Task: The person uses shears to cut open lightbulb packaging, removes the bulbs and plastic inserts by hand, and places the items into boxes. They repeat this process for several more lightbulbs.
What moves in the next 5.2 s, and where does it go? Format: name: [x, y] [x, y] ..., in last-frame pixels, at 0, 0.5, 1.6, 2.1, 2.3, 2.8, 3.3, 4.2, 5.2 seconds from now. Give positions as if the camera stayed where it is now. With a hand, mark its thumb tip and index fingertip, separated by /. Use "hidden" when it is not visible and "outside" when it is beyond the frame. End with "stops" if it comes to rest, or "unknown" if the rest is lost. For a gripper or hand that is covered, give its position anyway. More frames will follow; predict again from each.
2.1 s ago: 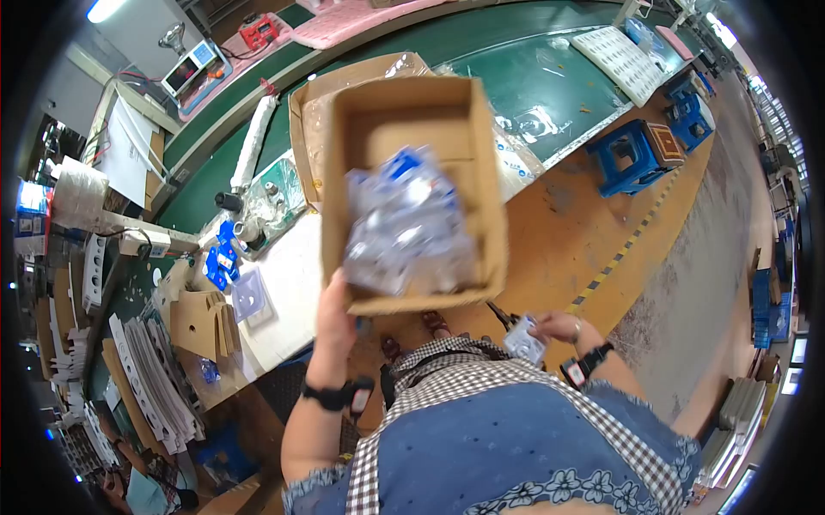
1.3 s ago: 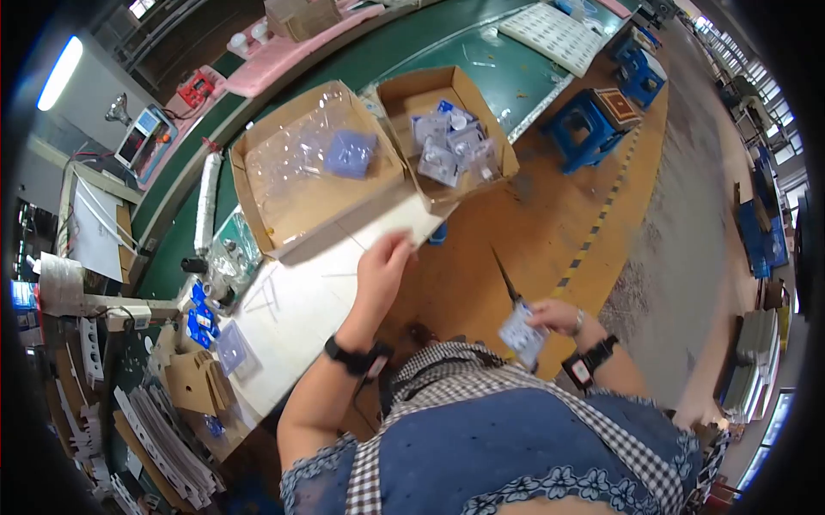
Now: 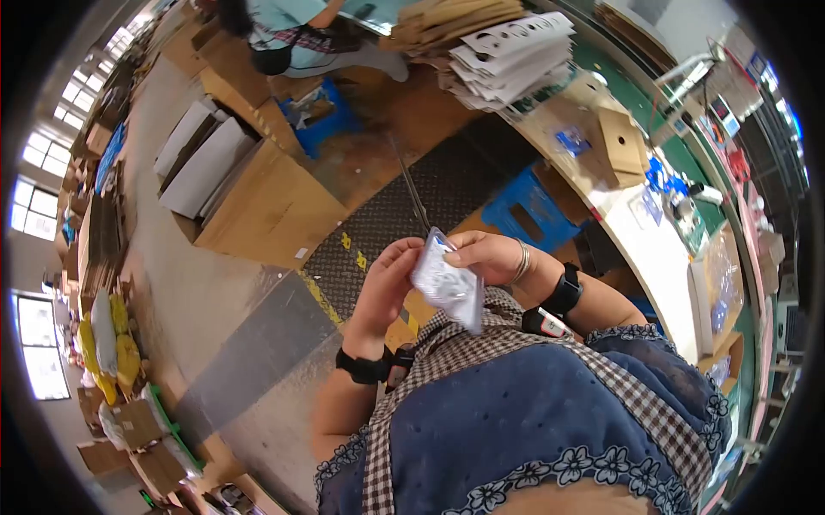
large black shears: [420, 214] [350, 241] [469, 207] [459, 239] [499, 287] [616, 395] [666, 396] [708, 349] [712, 349]
clear lightbulb blister pack: [447, 281] [376, 282] [301, 276] [424, 266] [469, 304] [607, 368] [687, 376] [707, 304] [714, 311]
left hand: [410, 248]/[423, 240] [326, 264]/[357, 249] [304, 291]/[301, 277] [396, 284]/[370, 237] [464, 291]/[471, 281] [611, 347]/[614, 351] [694, 360]/[692, 358] [708, 285]/[709, 285] [716, 295]/[716, 295]
right hand: [447, 254]/[429, 262] [380, 266]/[388, 266] [458, 242]/[450, 222] [445, 273]/[451, 230] [488, 314]/[504, 279] [603, 412]/[610, 392] [660, 411]/[671, 407] [709, 356]/[696, 367] [714, 359]/[699, 371]

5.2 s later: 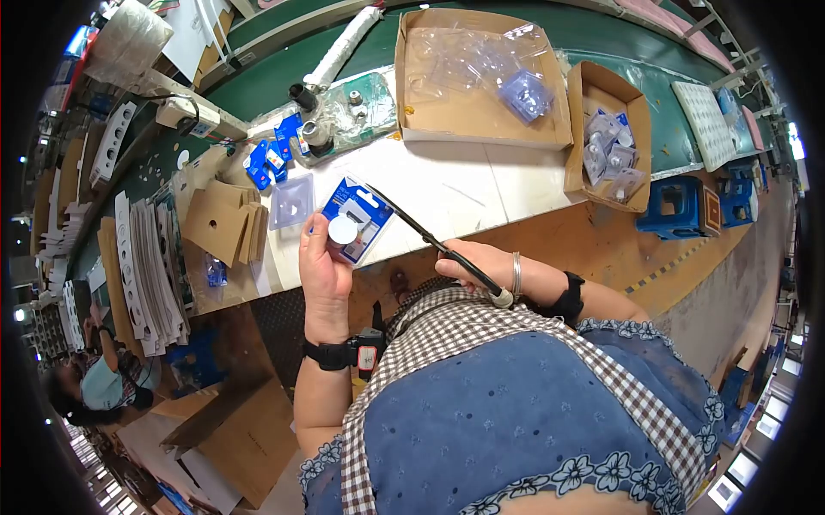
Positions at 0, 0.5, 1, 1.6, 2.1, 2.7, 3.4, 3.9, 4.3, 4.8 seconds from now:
large black shears: [429, 238] [424, 241] [420, 237] [414, 230] [419, 203] [410, 193] [397, 226] [395, 226] [392, 225] [388, 226]
clear lightbulb blister pack: [353, 220] [350, 222] [355, 221] [369, 231] [388, 248] [346, 203] [323, 196] stops
left hand: [317, 219]/[325, 209] [316, 217]/[325, 209] [321, 215]/[330, 209] [335, 220]/[346, 217] [370, 224]/[378, 223] [341, 216]/[345, 203] [321, 212]/[324, 199] [319, 212]/[324, 201] [314, 210]/[321, 199] [313, 209]/[320, 197]
right hand: [433, 262]/[455, 275] [425, 266]/[448, 281] [416, 252]/[438, 273] [407, 241]/[428, 269] [414, 226]/[428, 239] [402, 216]/[410, 224] [395, 257]/[418, 257] [393, 257]/[416, 257] [390, 255]/[414, 257] [383, 255]/[409, 260]

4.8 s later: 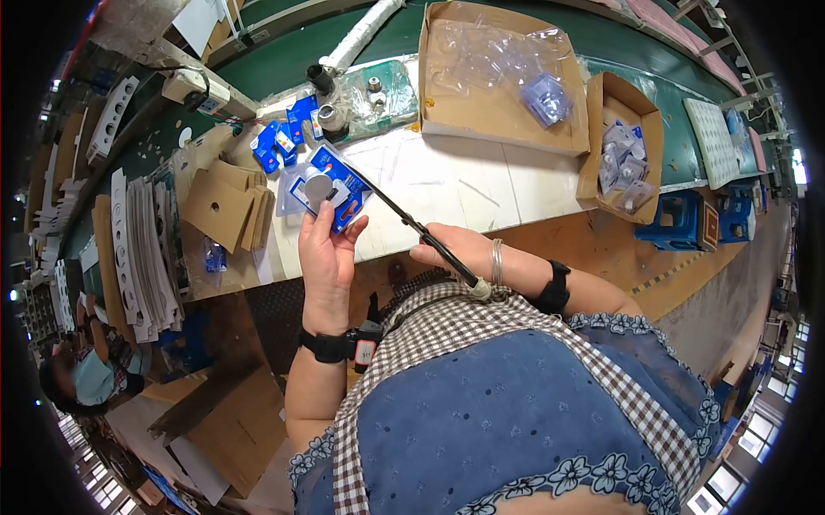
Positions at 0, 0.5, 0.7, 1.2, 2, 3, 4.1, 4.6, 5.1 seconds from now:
large black shears: [409, 220] [404, 224] [402, 225] [396, 221] [418, 201] [450, 201] [468, 191] stops
clear lightbulb blister pack: [330, 188] [329, 188] [330, 192] [337, 192] [364, 223] [371, 209] [403, 215] [422, 180] [459, 166]
left hand: [323, 203]/[329, 190] [321, 201]/[329, 191] [322, 204]/[329, 193] [332, 206]/[339, 195] [352, 225]/[358, 216] [349, 220]/[352, 221] [389, 201]/[393, 200] [385, 182]/[386, 177] [457, 160]/[448, 139]
right hand: [408, 252]/[431, 256] [401, 250]/[423, 262] [400, 249]/[422, 263] [393, 244]/[416, 268] [412, 210]/[423, 243] [459, 227]/[469, 216] [402, 225]/[386, 179] [427, 181]/[420, 139] [474, 182]/[488, 125]

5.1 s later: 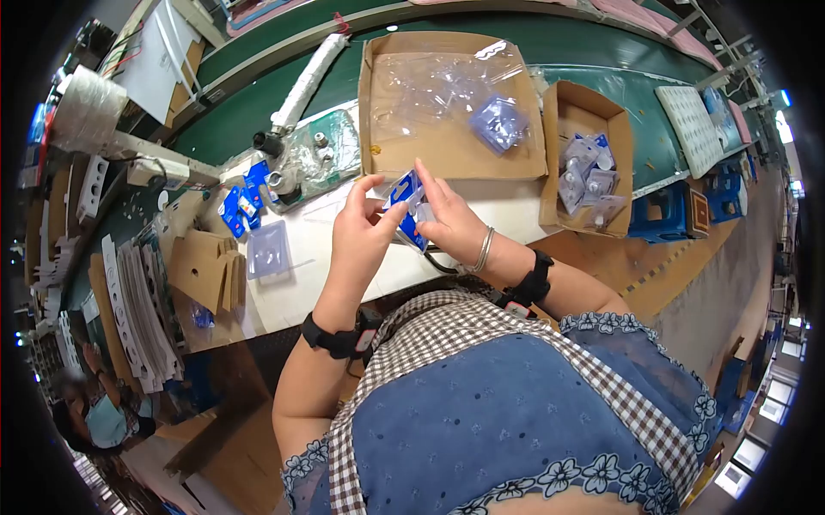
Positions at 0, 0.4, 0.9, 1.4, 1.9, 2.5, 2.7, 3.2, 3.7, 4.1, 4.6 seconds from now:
large black shears: [429, 255] [429, 255] [429, 255] [429, 255] [429, 255] [406, 244] [406, 246] [412, 249] [466, 255] [621, 262] [611, 248]
clear lightbulb blister pack: [409, 209] [449, 185] [461, 180] [440, 198] [441, 207] [325, 256] stops
blue printed insert card: [405, 206] [417, 182] [398, 141] stops
small white lightbulb: hidden hidden [466, 178] [439, 208] [408, 150] stops
lightbulb blister pack with blue card: hidden hidden hidden hidden hidden hidden hidden hidden hidden [582, 208] [575, 185]
left hand: [396, 210]/[385, 188] [412, 162]/[402, 157] [442, 157]/[445, 150] [446, 211]/[437, 196] [396, 164]/[379, 146] [293, 266]/[287, 252] [279, 275]/[272, 263] [290, 276]/[286, 265] [326, 229]/[332, 224] [545, 211]/[548, 202] [557, 184]/[565, 172]
right hand: [420, 226]/[425, 162] [451, 186]/[473, 140] [458, 171]/[476, 132] [443, 206]/[451, 156] [431, 226]/[452, 174] [430, 253]/[422, 230] [438, 261]/[427, 235] [437, 261]/[430, 240] [482, 281]/[482, 263] [606, 266]/[613, 267] [597, 258]/[603, 259]

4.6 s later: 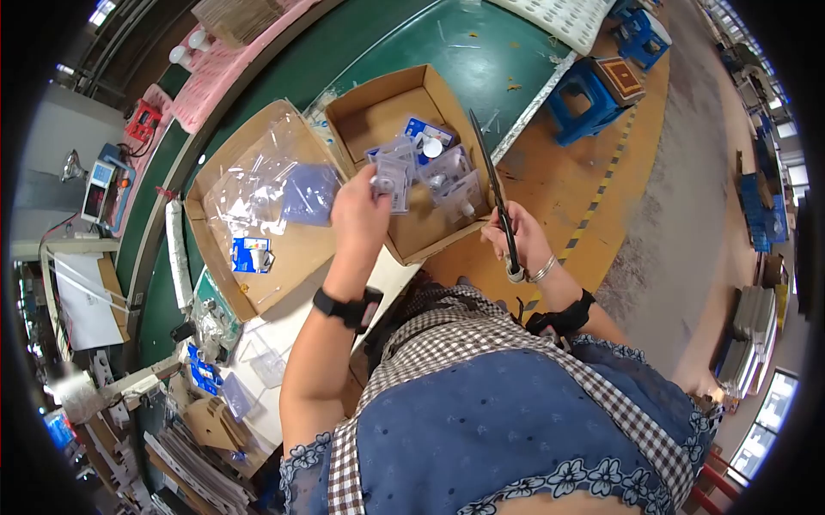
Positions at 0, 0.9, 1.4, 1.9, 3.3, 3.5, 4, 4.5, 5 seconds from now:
large black shears: [499, 203] [274, 305] [293, 342] [292, 344] [297, 345] [298, 346] [298, 352] [293, 352] [295, 346]
lightbulb blister pack with blue card: [391, 184] [230, 362] [222, 360] [228, 361] [234, 362] [234, 362] [237, 362] [243, 364] [251, 360]
left hand: [378, 196]/[378, 176] [227, 373]/[224, 359] [217, 369]/[214, 356] [221, 370]/[219, 358] [227, 369]/[225, 354] [225, 366]/[224, 356] [228, 366]/[226, 354] [233, 368]/[233, 355] [241, 364]/[239, 348]
right hand: [484, 231]/[496, 224] [290, 337]/[302, 316] [309, 370]/[330, 342] [303, 372]/[333, 346] [305, 369]/[337, 352] [309, 372]/[338, 351] [309, 379]/[344, 362] [302, 377]/[339, 361] [303, 369]/[338, 363]

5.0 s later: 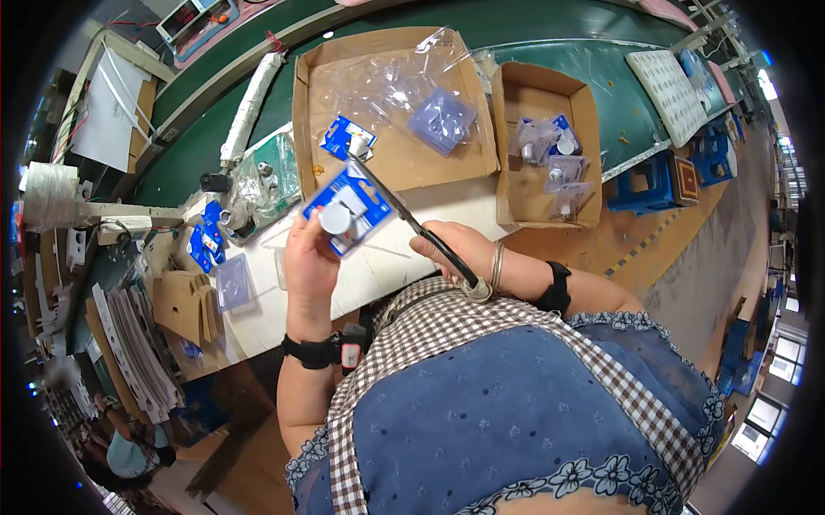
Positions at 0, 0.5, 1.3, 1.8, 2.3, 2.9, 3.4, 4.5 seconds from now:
large black shears: [409, 218] [411, 222] [337, 276] [327, 279] [323, 269] [353, 268] [349, 276] [342, 285]
lightbulb blister pack with blue card: [347, 210] [360, 219] [299, 292] [298, 293] [307, 306] [260, 270] [271, 269] [271, 273]
left hand: [318, 215]/[326, 197] [334, 219]/[344, 204] [283, 297]/[290, 284] [279, 294]/[286, 283] [273, 288]/[281, 266] [264, 288]/[263, 274] [272, 288]/[274, 273] [272, 289]/[277, 278]
right hand: [409, 243]/[432, 262] [405, 238]/[432, 263] [332, 295]/[376, 295] [320, 288]/[362, 305] [327, 300]/[332, 292] [357, 297]/[386, 289] [354, 309]/[383, 299] [341, 310]/[381, 310]

